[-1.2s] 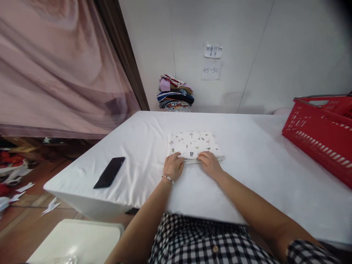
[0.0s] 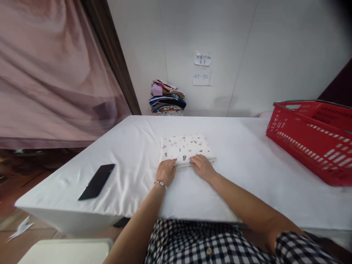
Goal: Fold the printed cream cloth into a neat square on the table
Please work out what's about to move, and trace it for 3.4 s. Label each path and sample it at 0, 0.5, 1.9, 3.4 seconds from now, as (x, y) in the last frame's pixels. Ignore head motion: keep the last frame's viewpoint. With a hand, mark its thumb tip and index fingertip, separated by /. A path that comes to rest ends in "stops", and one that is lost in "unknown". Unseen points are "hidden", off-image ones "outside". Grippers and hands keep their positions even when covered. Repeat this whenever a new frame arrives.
left hand: (175, 166)/(178, 162) (175, 165)/(175, 166) (176, 155)/(170, 151) (166, 151)/(158, 149)
right hand: (193, 163)/(189, 162) (216, 163)/(209, 160) (197, 150)/(196, 145) (208, 147)/(211, 141)

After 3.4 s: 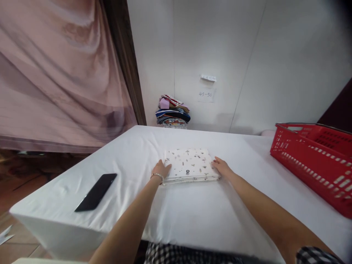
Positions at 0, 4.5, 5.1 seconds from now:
printed cream cloth: (190, 165) (200, 183) (196, 167)
left hand: (170, 164)/(162, 161) (192, 167)/(176, 160) (177, 156)/(165, 155)
right hand: (213, 162)/(215, 157) (199, 169)/(201, 167) (208, 158)/(210, 160)

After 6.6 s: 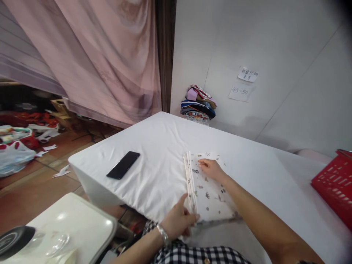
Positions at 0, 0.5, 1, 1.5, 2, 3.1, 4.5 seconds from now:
left hand: (197, 211)/(189, 191) (189, 158)/(188, 158) (187, 158)/(188, 157) (184, 157)/(185, 155) (183, 156)/(185, 157) (187, 157)/(185, 155) (187, 159)/(186, 163)
right hand: (201, 165)/(197, 162) (193, 154)/(190, 152) (192, 154)/(189, 153) (192, 153)/(188, 148) (188, 155)/(184, 151) (190, 169)/(190, 170) (183, 216)/(179, 216)

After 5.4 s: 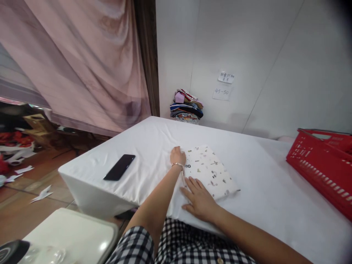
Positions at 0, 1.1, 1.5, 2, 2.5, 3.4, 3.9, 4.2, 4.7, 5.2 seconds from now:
left hand: (185, 153)/(181, 148) (195, 156)/(189, 150) (195, 158)/(190, 150) (182, 174)/(183, 175) (190, 193)/(192, 193) (191, 185)/(189, 191) (190, 174)/(186, 181) (188, 174)/(183, 176) (189, 165)/(178, 160) (190, 166)/(179, 159)
right hand: (184, 209)/(181, 188) (208, 164)/(209, 157) (223, 178)/(222, 169) (221, 185)/(216, 180) (197, 194)/(198, 196) (198, 199)/(194, 197) (206, 208)/(201, 190) (218, 194)/(212, 185) (221, 164)/(223, 162) (219, 167)/(217, 164)

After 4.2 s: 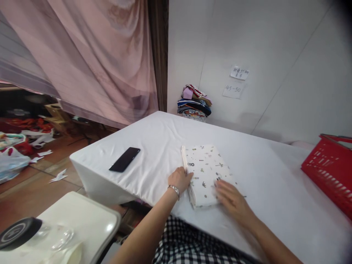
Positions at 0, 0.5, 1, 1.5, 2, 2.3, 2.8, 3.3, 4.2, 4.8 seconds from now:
printed cream cloth: (208, 174) (210, 174) (210, 175) (218, 177) (219, 177) (218, 177) (217, 177) (220, 173) (221, 172) (216, 173)
left hand: (192, 173)/(186, 174) (193, 163)/(182, 157) (194, 164)/(184, 156) (200, 166)/(195, 154) (206, 164)/(198, 155) (205, 164)/(198, 154) (202, 166)/(193, 156) (202, 165)/(196, 158) (197, 151)/(189, 143) (197, 151)/(192, 142)
right hand: (221, 197)/(215, 187) (227, 166)/(229, 164) (225, 168)/(223, 166) (233, 170)/(230, 168) (233, 170)/(231, 170) (234, 168)/(230, 169) (227, 159)/(227, 153) (211, 174)/(209, 165) (205, 187)/(200, 175) (234, 183)/(232, 174)

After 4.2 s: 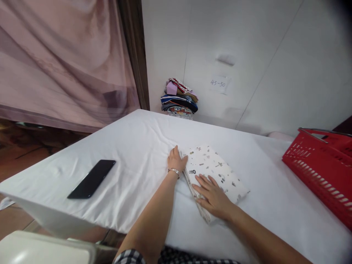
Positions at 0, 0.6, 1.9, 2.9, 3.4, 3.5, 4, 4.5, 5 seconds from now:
printed cream cloth: (215, 179) (209, 180) (225, 172) stops
left hand: (186, 156)/(177, 147) (186, 156)/(180, 146) (198, 160)/(194, 159) (198, 162)/(191, 158) (200, 162)/(193, 155) (195, 158)/(191, 155) (198, 169)/(194, 160) (193, 167)/(192, 158) (196, 170)/(195, 159)
right hand: (198, 201)/(192, 186) (229, 189)/(225, 179) (245, 163)/(256, 161) (251, 185)/(261, 181) (250, 184)/(260, 182) stops

